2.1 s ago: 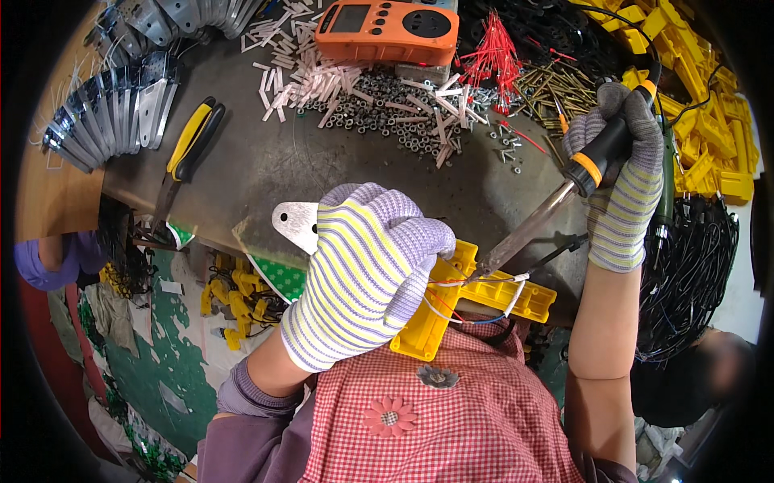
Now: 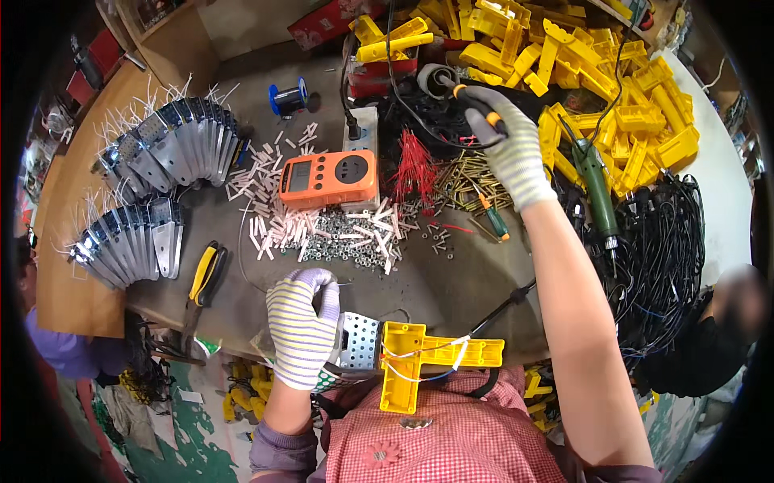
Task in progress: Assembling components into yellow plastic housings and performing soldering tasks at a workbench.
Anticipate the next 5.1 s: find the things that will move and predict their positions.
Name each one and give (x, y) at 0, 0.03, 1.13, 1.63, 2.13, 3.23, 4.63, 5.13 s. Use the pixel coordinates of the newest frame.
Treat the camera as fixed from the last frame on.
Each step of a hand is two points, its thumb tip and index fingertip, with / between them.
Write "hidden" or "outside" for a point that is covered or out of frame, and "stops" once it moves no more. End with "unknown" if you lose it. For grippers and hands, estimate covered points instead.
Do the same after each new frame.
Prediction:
black and orange soldering iron: (474, 103) (471, 104) (452, 108) stops
yellow housing with metal heating plate: (404, 350) (404, 350) (426, 345) (427, 348) (430, 346) (419, 364) (407, 357) (406, 366)
small green and orange screwdriver: (493, 217) (493, 217) (493, 217) (493, 217) (493, 217) (493, 217) (521, 225) (510, 355)
thin solder wire: (244, 268) (244, 269) (257, 293) stops
left hand: (330, 285)/(325, 279) (330, 286)/(325, 280) (422, 359)/(419, 343) (429, 367)/(421, 346) (429, 363)/(419, 346) (420, 352)/(418, 342) (404, 345)/(432, 297) (405, 347)/(433, 296)
right hand: (477, 120)/(480, 93) (472, 120)/(476, 91) (458, 352)/(461, 331) (468, 345)/(472, 324) (455, 350)/(456, 330) (450, 333)/(458, 328) (513, 241)/(517, 220) (479, 370)/(499, 346)

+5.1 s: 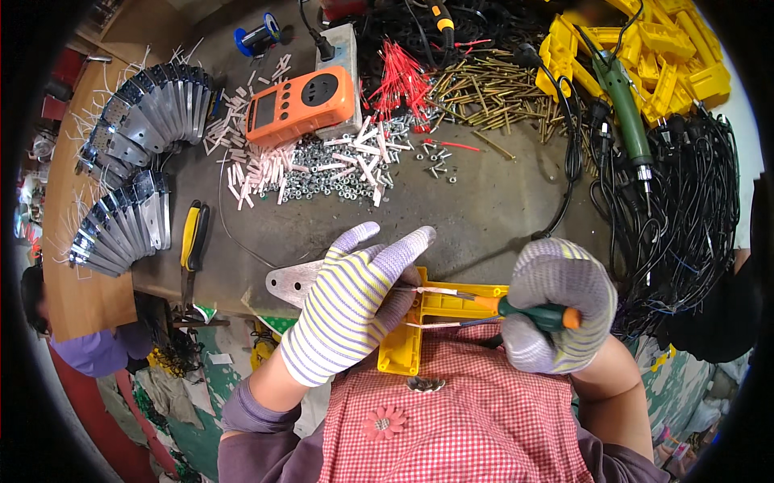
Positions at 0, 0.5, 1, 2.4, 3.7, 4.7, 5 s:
yellow housing with metal heating plate: (409, 314) (406, 310) (343, 276) (399, 262) (393, 262) stops
small green and orange screwdriver: (526, 313) (502, 325) hidden (518, 136) stops
black power cord: (550, 229) (550, 229) hidden (501, 250) (540, 233) (526, 249) (529, 249)
left hand: (405, 293)/(432, 231) (400, 273)/(420, 205) (538, 186)/(595, 105) (399, 293)/(403, 284) (415, 345)/(411, 305) (398, 324)/(394, 303) (388, 326)/(395, 307)
right hand: (487, 328)/(512, 300) (471, 316)/(482, 301) (451, 262)/(453, 249) (512, 255)/(512, 244) (447, 285)/(431, 267) (421, 285)/(413, 265) (414, 285)/(407, 264)

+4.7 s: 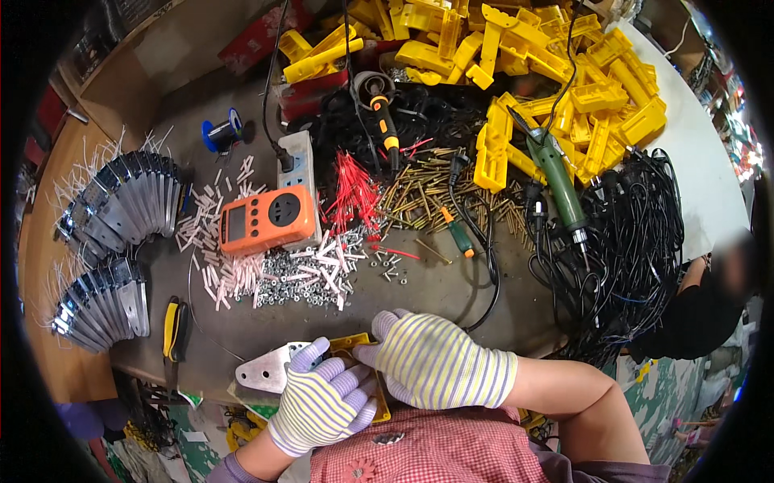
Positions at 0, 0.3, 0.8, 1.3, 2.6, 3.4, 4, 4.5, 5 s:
yellow housing with metal heating plate: (357, 353) (357, 348) (362, 352) (359, 349) (363, 347) (364, 348) (337, 364) (349, 363) (340, 355)
yellow housing cover: hidden hidden hidden hidden (457, 52) (575, 265) (375, 358) (366, 361) (356, 358)
yellow housing half: hidden hidden hidden (416, 135) (440, 105) (486, 139) stops
black power cord: (474, 326) (478, 326) (489, 272) stops
left hand: (371, 403)/(365, 386) (363, 405)/(366, 388) (372, 399)/(370, 381) (368, 394)/(371, 380) (373, 389)/(375, 378) (377, 393)/(375, 377) (367, 412)/(340, 385) (380, 412)/(369, 329) (369, 411)/(372, 333)
right hand: (386, 369)/(377, 353) (381, 370)/(372, 352) (523, 40)/(515, 12) (492, 110)/(483, 94) (461, 111)/(453, 78) (543, 303)/(519, 271) (403, 347)/(393, 320) (382, 307)/(399, 300) (376, 298)/(388, 291)

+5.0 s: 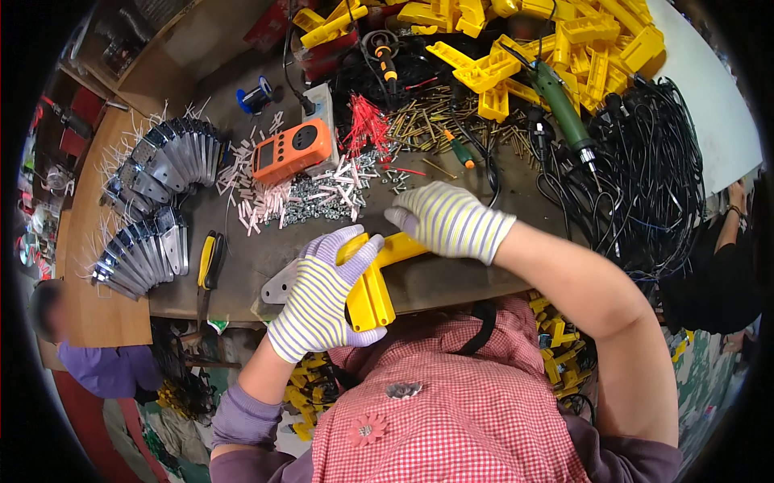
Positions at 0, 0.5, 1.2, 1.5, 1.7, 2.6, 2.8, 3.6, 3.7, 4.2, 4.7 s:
yellow housing with metal heating plate: (353, 268) (346, 269) (352, 266) (353, 268) (347, 266) (342, 272) (342, 272) (347, 284) (347, 286) (344, 286) (337, 271)
yellow housing cover: (368, 270) (363, 272) (371, 270) (375, 279) (366, 274) (371, 271) (371, 271) (370, 287) (370, 289) (366, 290) (363, 270)
long brass screw: (439, 168) (439, 168) (439, 168) (439, 168) (439, 168) (436, 165) (445, 136) hidden hidden hidden hidden
left hand: (379, 331)/(381, 242) (376, 337)/(373, 247) (390, 338)/(370, 237) (392, 338)/(370, 241) (389, 345)/(367, 234) (400, 146)/(398, 144) (412, 151)/(413, 144) (397, 244)/(412, 218) (402, 242)/(418, 216) (408, 245)/(406, 236) (371, 208)/(369, 198)
right hand: (386, 212)/(402, 213) (382, 214)/(404, 214) (386, 204)/(414, 212) (381, 206)/(416, 212) (384, 207)/(416, 213) (451, 173)/(447, 158) (455, 161)/(450, 136) (421, 301)/(412, 283) (421, 300)/(411, 283) (413, 300)/(391, 279) (394, 184)/(395, 174)

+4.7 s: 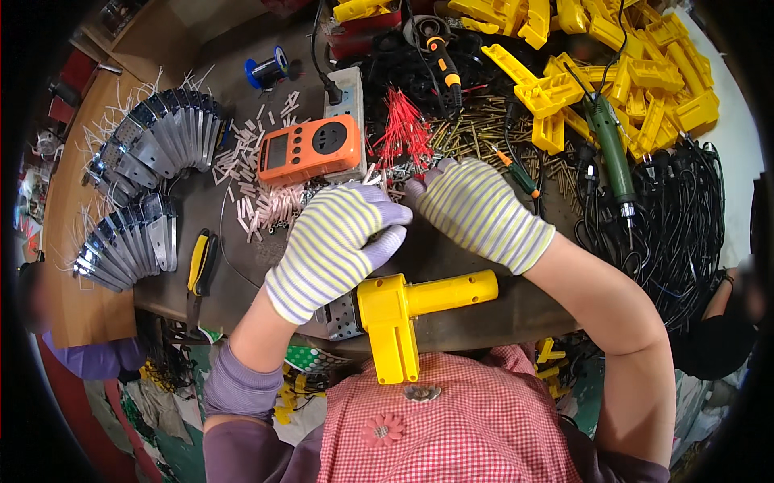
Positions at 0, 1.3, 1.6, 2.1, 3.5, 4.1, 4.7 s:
yellow housing cover: (387, 309) (387, 309) (387, 309) (394, 306) (387, 310) (387, 310) (406, 370)
green electric screwdriver: (612, 150) (612, 150) (612, 150) (612, 150) (612, 150) (670, 153) (687, 270)
left hand: (401, 236)/(401, 223) (368, 245)/(374, 228) (386, 219)/(381, 217) (360, 245)/(362, 235) (382, 211)/(377, 209) (444, 258)/(438, 250) (473, 309)/(462, 272)
right hand: (425, 203)/(427, 191) (423, 382)/(411, 354) (471, 332)/(468, 319) (483, 307)/(484, 298) (603, 219)/(610, 195) (671, 168)/(652, 131) (645, 302)/(611, 193)

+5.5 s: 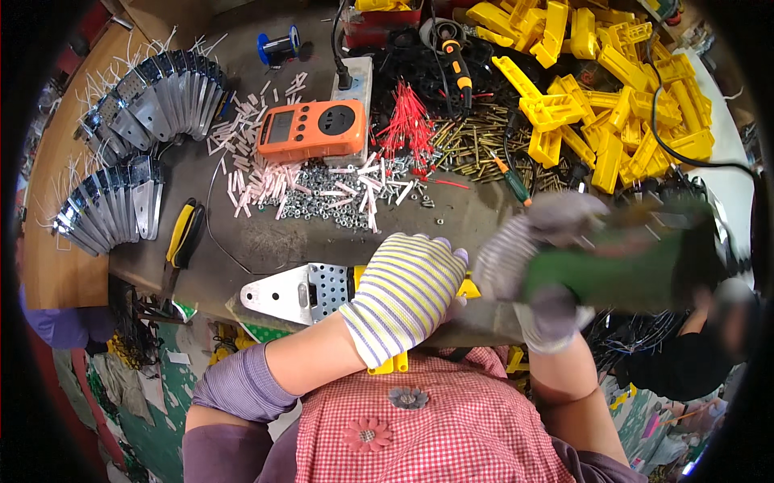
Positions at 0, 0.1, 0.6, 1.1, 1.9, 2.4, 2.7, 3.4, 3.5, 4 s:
yellow housing with metal heating plate: (356, 285) (357, 282) (358, 281) (386, 252) (402, 249) (411, 266) (399, 312) (406, 310) (402, 312) (385, 292)
yellow housing cover: (392, 362) (391, 364) (392, 361) (434, 322) (415, 242) (422, 257) (425, 303) (428, 308) (426, 309) (395, 284)
green electric screwdriver: (611, 268) (631, 292) (607, 299) (572, 381) (482, 451) (496, 476) (598, 349) (522, 249) (497, 197) (629, 256)
left hand: (450, 300)/(447, 268) (448, 302)/(448, 266) (448, 294)/(451, 260) (473, 244)/(466, 230) (484, 238)/(479, 221) (495, 269)/(493, 240) (404, 328)/(403, 253) (407, 335)/(399, 271) (403, 335)/(396, 272) (521, 332)/(539, 235)
right hand: (545, 262)/(531, 211) (549, 279)/(531, 222) (532, 302)/(533, 239) (459, 376)/(488, 321) (417, 480)/(440, 400) (428, 469)/(436, 390) (545, 418)/(522, 235) (410, 293)/(427, 193) (450, 273)/(428, 175) (683, 251)/(666, 220)

